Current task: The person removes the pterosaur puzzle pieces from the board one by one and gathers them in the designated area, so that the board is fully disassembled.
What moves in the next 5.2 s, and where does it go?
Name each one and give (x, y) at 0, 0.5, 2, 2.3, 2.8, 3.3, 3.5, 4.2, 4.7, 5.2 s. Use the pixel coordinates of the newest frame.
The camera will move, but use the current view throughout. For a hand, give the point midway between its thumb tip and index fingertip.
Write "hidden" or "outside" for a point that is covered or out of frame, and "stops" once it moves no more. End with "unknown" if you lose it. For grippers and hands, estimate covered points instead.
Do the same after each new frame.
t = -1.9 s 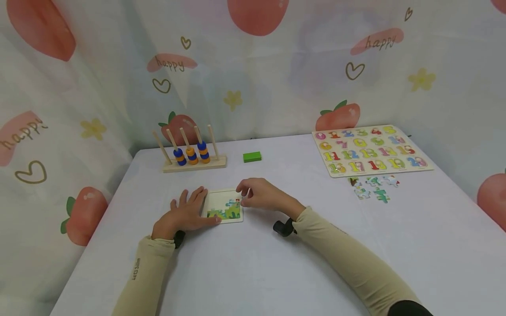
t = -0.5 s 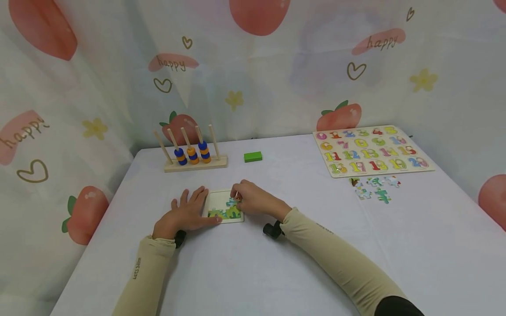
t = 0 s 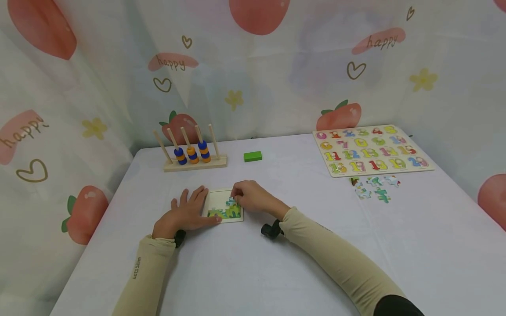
light blue and white jigsaw piece: (232, 203) (233, 201) (295, 190) (308, 181) (340, 171) (368, 171) (378, 171) (401, 189) (399, 192) (400, 193)
right hand: (244, 198) (246, 197) (305, 187) (320, 177) (352, 167) (380, 165) (390, 165) (416, 184) (414, 187) (414, 180)

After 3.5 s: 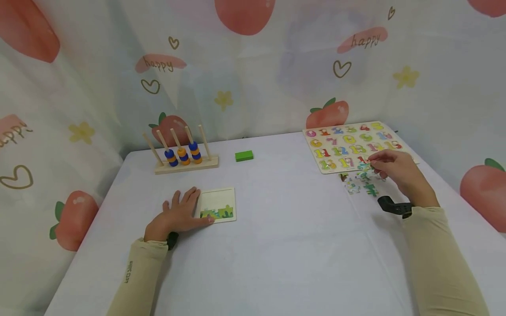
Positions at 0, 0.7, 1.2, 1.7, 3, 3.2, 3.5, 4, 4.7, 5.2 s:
light blue and white jigsaw piece: (364, 166) (387, 182) (385, 186) stops
right hand: (377, 161) (402, 178) (400, 181) (400, 174) (319, 165) (303, 167) (285, 171) (260, 184) (228, 203) (223, 206)

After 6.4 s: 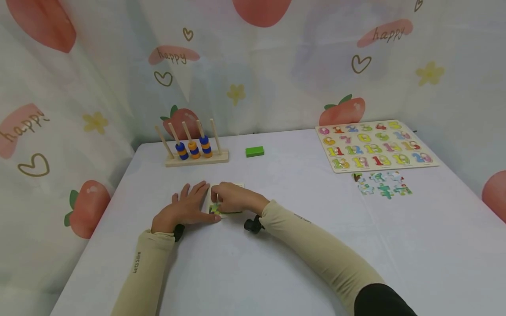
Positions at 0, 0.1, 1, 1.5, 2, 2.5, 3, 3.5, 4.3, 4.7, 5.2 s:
green and dark purple corner jigsaw piece: (215, 209) (215, 209) (215, 208) (220, 204) (235, 197) (253, 191) (264, 189) (280, 188) (317, 186) (334, 186) (357, 189)
right hand: (226, 206) (227, 206) (224, 201) (230, 197) (245, 189) (262, 185) (274, 182) (290, 180) (325, 178) (343, 178) (364, 181)

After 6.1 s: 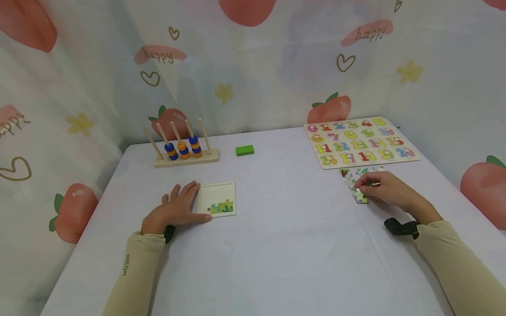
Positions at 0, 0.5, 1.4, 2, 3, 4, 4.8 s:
right hand: (365, 189) (367, 189) (346, 179) (322, 174) (277, 184) (238, 200) (232, 205)

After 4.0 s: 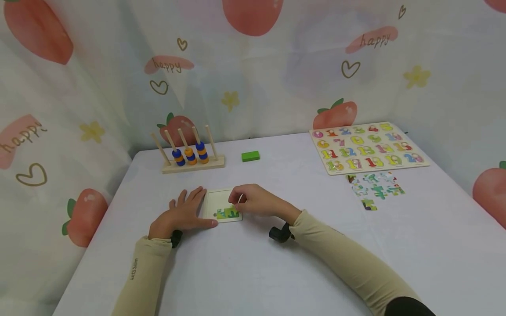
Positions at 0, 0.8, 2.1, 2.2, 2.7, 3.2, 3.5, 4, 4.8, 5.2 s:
green and turquoise edge jigsaw piece: (222, 213) (222, 213) (221, 214) (222, 213) (233, 210) (250, 205) (259, 202) (278, 198) (305, 191) (321, 188)
right hand: (243, 205) (238, 210) (234, 208) (235, 208) (247, 203) (263, 199) (272, 196) (291, 192) (317, 185) (332, 182)

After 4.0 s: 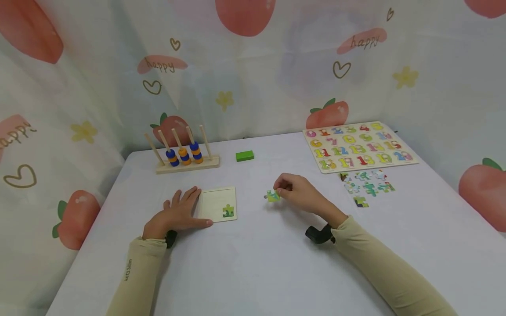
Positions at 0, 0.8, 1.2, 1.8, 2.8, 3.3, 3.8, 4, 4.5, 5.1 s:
green and turquoise edge jigsaw piece: (273, 197) (299, 189) (314, 186) (340, 181) (373, 190) (378, 200) stops
right hand: (285, 191) (310, 184) (325, 180) (351, 174) (384, 183) (389, 192) (389, 192) (388, 187) (372, 181) (343, 180)

